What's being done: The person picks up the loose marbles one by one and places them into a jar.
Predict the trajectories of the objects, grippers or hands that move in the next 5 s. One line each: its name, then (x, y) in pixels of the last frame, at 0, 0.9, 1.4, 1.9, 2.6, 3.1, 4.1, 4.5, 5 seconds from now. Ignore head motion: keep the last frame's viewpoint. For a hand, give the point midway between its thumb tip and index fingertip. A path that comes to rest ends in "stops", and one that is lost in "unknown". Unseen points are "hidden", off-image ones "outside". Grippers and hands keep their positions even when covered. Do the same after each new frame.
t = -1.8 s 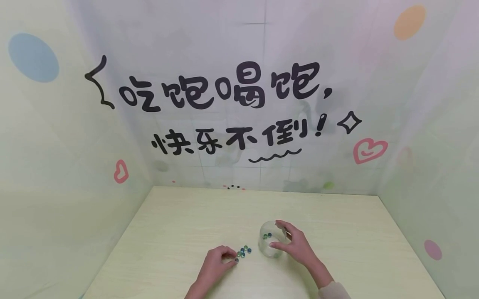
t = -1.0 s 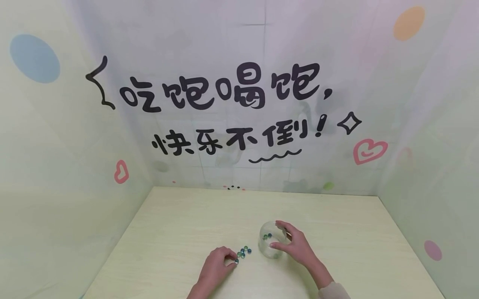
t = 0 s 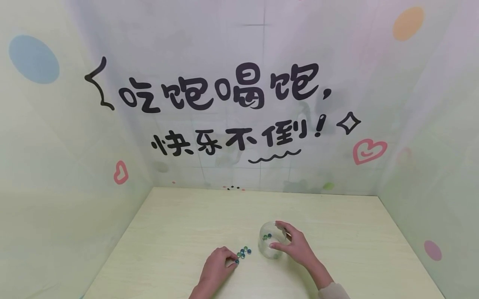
blue glass marble: (237, 261) (238, 259) (239, 256) (241, 253) (245, 247) (250, 243) (257, 235) (260, 234) (264, 233)
left hand: (231, 263) (232, 260) (233, 258) (234, 254) (239, 248) (243, 244) (251, 235) (254, 234) (257, 233)

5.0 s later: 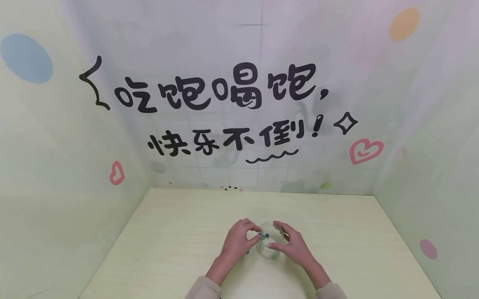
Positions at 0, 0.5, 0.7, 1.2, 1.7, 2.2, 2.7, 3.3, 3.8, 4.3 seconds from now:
blue glass marble: (261, 233) (265, 234) (266, 235) (274, 238) stops
left hand: (255, 233) (258, 233) (259, 233) (253, 234) (249, 234) (244, 236) (240, 238) (235, 244) (232, 249) (232, 251)

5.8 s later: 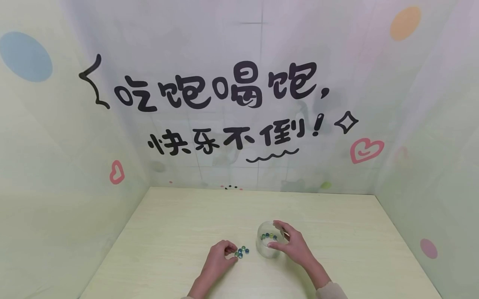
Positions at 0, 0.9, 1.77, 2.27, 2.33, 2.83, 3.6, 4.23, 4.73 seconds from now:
green glass marble: (237, 254) (237, 254) (237, 252) (237, 252) (237, 251) (238, 250) (241, 247) (244, 245) (246, 243)
left hand: (231, 254) (231, 254) (231, 253) (231, 252) (231, 252) (232, 250) (235, 248) (238, 245) (240, 243)

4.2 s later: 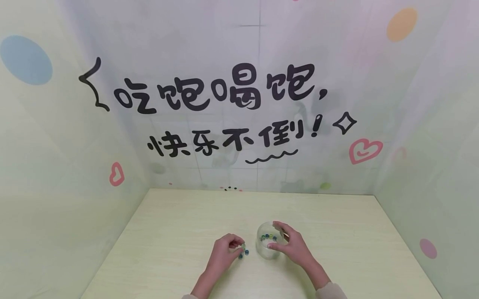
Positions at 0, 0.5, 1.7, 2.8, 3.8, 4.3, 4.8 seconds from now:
green glass marble: (243, 246) (246, 244) (252, 238) (257, 236) (262, 234) (269, 240) (269, 240)
left hand: (238, 246) (239, 244) (246, 237) (251, 235) stops

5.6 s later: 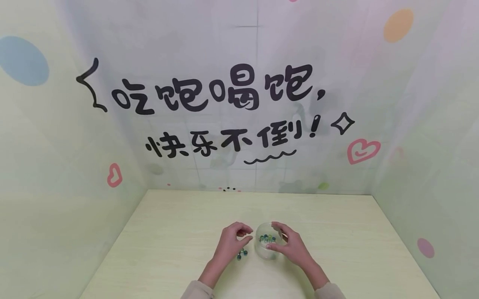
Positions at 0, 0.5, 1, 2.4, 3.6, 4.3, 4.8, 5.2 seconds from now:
left hand: (245, 234) (242, 237) (238, 241) (233, 255) stops

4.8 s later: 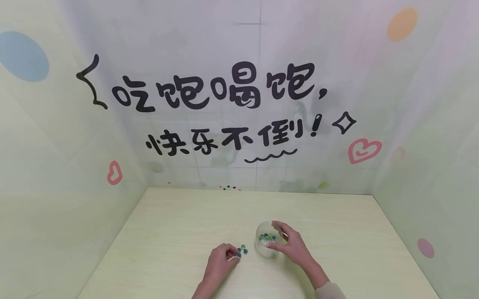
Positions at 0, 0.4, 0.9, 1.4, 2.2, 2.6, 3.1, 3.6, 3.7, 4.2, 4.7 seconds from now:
teal glass marble: (239, 255) (239, 255) (239, 255) (239, 255) (238, 253) (238, 251) (239, 251) (240, 248) (240, 248) (242, 245) (243, 242)
left hand: (233, 256) (233, 256) (233, 256) (233, 255) (232, 253) (232, 252) (232, 251) (233, 248) (233, 248) (235, 245) (236, 242)

